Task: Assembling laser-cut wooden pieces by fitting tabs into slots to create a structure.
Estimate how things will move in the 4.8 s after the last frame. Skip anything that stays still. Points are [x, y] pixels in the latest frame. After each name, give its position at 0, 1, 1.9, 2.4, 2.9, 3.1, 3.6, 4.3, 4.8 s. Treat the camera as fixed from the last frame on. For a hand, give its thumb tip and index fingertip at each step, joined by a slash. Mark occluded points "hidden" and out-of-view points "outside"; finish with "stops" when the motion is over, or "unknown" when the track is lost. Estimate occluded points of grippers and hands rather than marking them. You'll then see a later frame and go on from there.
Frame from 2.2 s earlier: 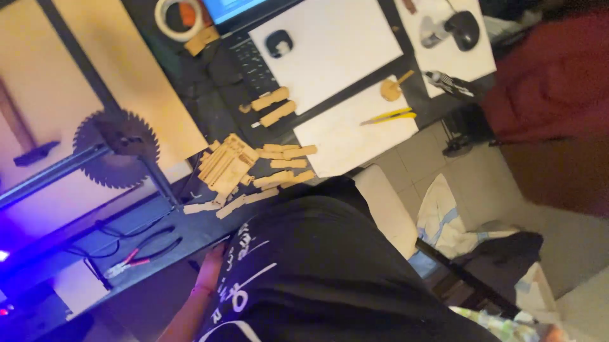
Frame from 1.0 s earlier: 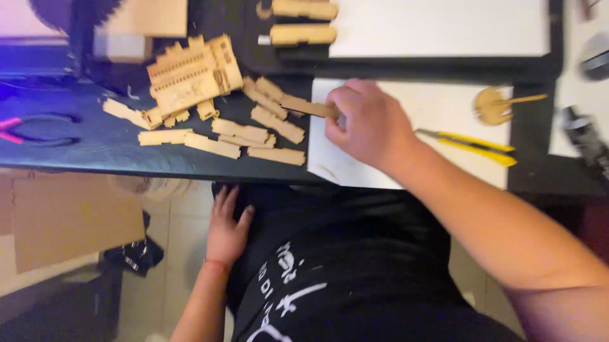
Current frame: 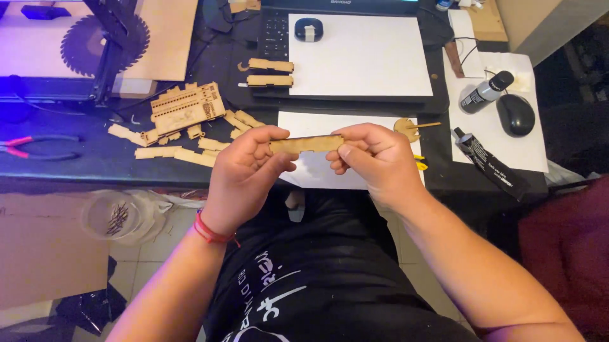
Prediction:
notched wooden strip: [306, 144] [293, 108] [272, 67] [271, 67] [271, 54] [270, 52] [263, 60] [192, 62] [269, 59]
notched wooden strip: [271, 66] [271, 66] hidden hidden [269, 45] [259, 45] [232, 47] [194, 50] [271, 52]
left hand: [286, 158]/[285, 132] [280, 96]/[284, 75] [251, 53]/[246, 51] [249, 57]/[249, 47] [249, 52]/[249, 37] [247, 49]/[249, 38] [240, 58]/[241, 49] [165, 59]/[164, 51] [245, 48]/[249, 43]
right hand: [342, 151]/[333, 136] [312, 104]/[306, 87] [284, 63]/[284, 56] [286, 65]/[286, 54] [289, 52]/[287, 31] [288, 54]/[283, 35] [282, 63]/[278, 44] [282, 74]/[277, 61] [277, 69]/[272, 20]

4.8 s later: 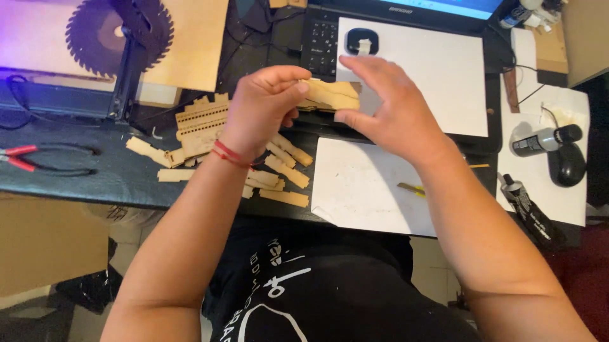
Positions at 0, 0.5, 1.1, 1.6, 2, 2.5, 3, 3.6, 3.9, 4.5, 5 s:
notched wooden strip: [329, 98] [362, 146] [363, 179] [363, 175] [360, 163] stops
notched wooden strip: [331, 87] [362, 141] [364, 174] hidden hidden hidden hidden hidden hidden hidden hidden
notched wooden strip: [292, 151] [292, 151] [292, 151] [292, 151] [292, 151] [292, 151] [310, 151] [383, 161] [392, 168] [389, 159] [380, 151]
left hand: [306, 86]/[310, 79] [336, 143]/[340, 124] [341, 180]/[342, 170] [337, 180]/[342, 165] [335, 170]/[333, 162] [265, 137]/[278, 141] [294, 151]/[293, 151] [378, 183]/[384, 149] [387, 173]/[391, 156] [360, 166]/[364, 144] [349, 153]/[355, 137]
right hand: [340, 116]/[343, 58] [375, 162]/[376, 134] [373, 187]/[372, 175] [374, 186]/[369, 162] [373, 173]/[364, 149] [373, 174]/[370, 149] [382, 197]/[381, 176] [401, 168]/[390, 149] [390, 173]/[386, 142] [409, 172]/[419, 152] [409, 162]/[409, 144]

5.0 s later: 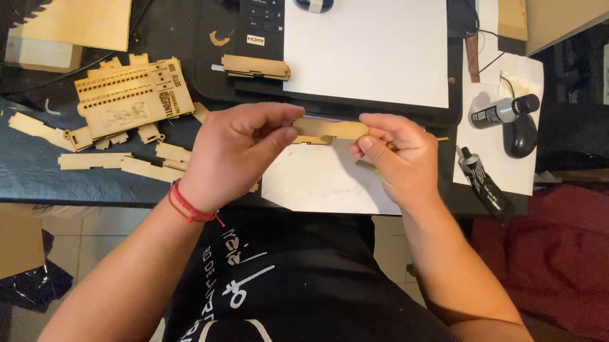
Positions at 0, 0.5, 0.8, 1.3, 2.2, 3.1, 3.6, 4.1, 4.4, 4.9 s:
notched wooden strip: [330, 128] [335, 129] [324, 129] [303, 136] stops
notched wooden strip: hidden hidden hidden hidden [239, 151] [330, 201] [340, 176] [345, 184] [348, 193] [345, 193]
yellow utility knife: [370, 166] [370, 166] [370, 166] [370, 166] [370, 166] [384, 173] [391, 175] [414, 181] [373, 202] [367, 214]
left hand: [293, 132]/[301, 112] [297, 127]/[304, 113] [287, 126]/[295, 117] [266, 134]/[270, 132] [221, 147]/[222, 148] [314, 200]/[323, 195] [341, 186]/[334, 207] [344, 192]/[342, 219] [346, 201]/[344, 229] [345, 204]/[342, 226]
right hand: [364, 140]/[364, 120] [369, 140]/[363, 124] [353, 138]/[353, 122] [331, 144]/[326, 130] [320, 173]/[315, 153] [357, 183]/[353, 175] [384, 185]/[386, 165] [407, 189]/[401, 171] [371, 248]/[356, 191] [354, 246]/[356, 208]

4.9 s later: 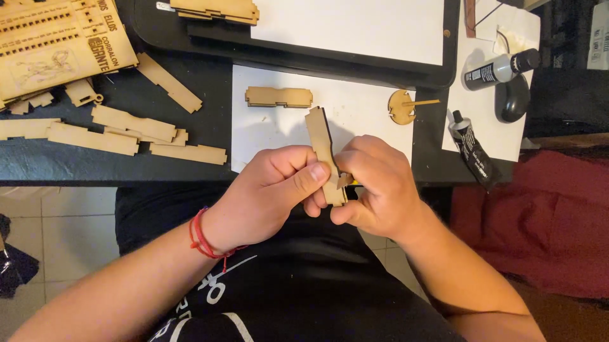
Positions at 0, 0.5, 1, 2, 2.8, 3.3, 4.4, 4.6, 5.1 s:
notched wooden strip: [325, 156] [328, 156] [332, 155] [334, 153] [334, 137] [336, 127] [318, 106] [338, 113] [330, 148]
yellow utility knife: [351, 181] [349, 182] [351, 178] [357, 178] [357, 174] [363, 170] [362, 145] [362, 142] [409, 147]
left hand: [326, 170]/[323, 196] [327, 169]/[320, 199] [332, 168]/[324, 196] [335, 169]/[327, 195] [336, 156]/[327, 182] [338, 147]/[330, 172] [324, 141]/[314, 139] [327, 150]/[319, 151] [316, 169]/[303, 194]
right hand: [337, 218]/[338, 174] [334, 216]/[345, 180] [349, 223]/[346, 175] [349, 219]/[349, 171] [350, 200]/[348, 166] [351, 193]/[352, 160] [340, 152]/[354, 131] [345, 151]/[354, 128] [332, 146]/[310, 144]

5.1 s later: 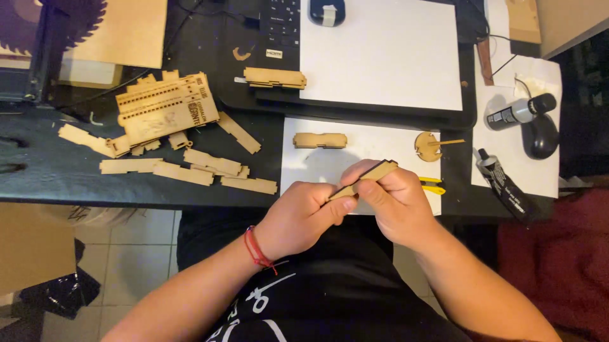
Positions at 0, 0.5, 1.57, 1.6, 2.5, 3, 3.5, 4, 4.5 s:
notched wooden strip: [362, 182] [341, 169] [326, 138] stops
notched wooden strip: [239, 133] [239, 133] [239, 133] [239, 133] [244, 138] [311, 150] [364, 142] [380, 141] [347, 124]
left hand: [350, 200]/[340, 222] [312, 161]/[317, 148] [299, 146]/[303, 133] [299, 145]/[303, 133] [226, 135]/[236, 133] [305, 157]/[305, 145] [333, 141]/[348, 129] [348, 142]/[348, 128] [306, 114]/[293, 134]
right hand: [363, 181]/[346, 179] [345, 176]/[337, 160] [352, 139]/[343, 131] [351, 138]/[343, 130] [345, 156]/[342, 132] [338, 162]/[336, 146] [400, 141]/[392, 144] [411, 148]/[413, 162] [376, 125]/[378, 148]

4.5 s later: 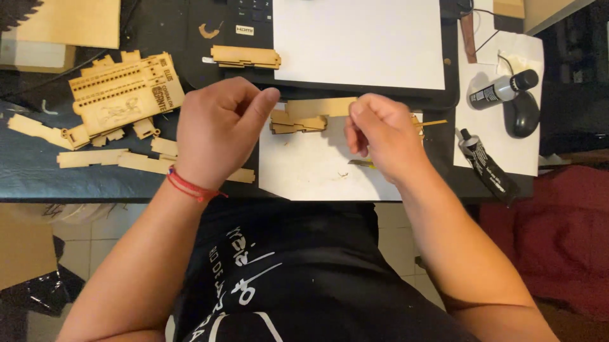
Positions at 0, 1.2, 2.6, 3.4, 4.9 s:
notched wooden strip: [298, 121] [298, 121] [299, 140] stops
notched wooden strip: [322, 107] [248, 50] [245, 54] stops
left hand: [276, 97]/[263, 119] [225, 56]/[227, 33] [284, 157]/[283, 133] [283, 150]/[285, 129] [284, 151]/[284, 135]
right hand: [353, 107]/[355, 132] [343, 125]/[334, 122] [323, 150]/[319, 127] [323, 147]/[322, 124] [318, 143]/[314, 127]

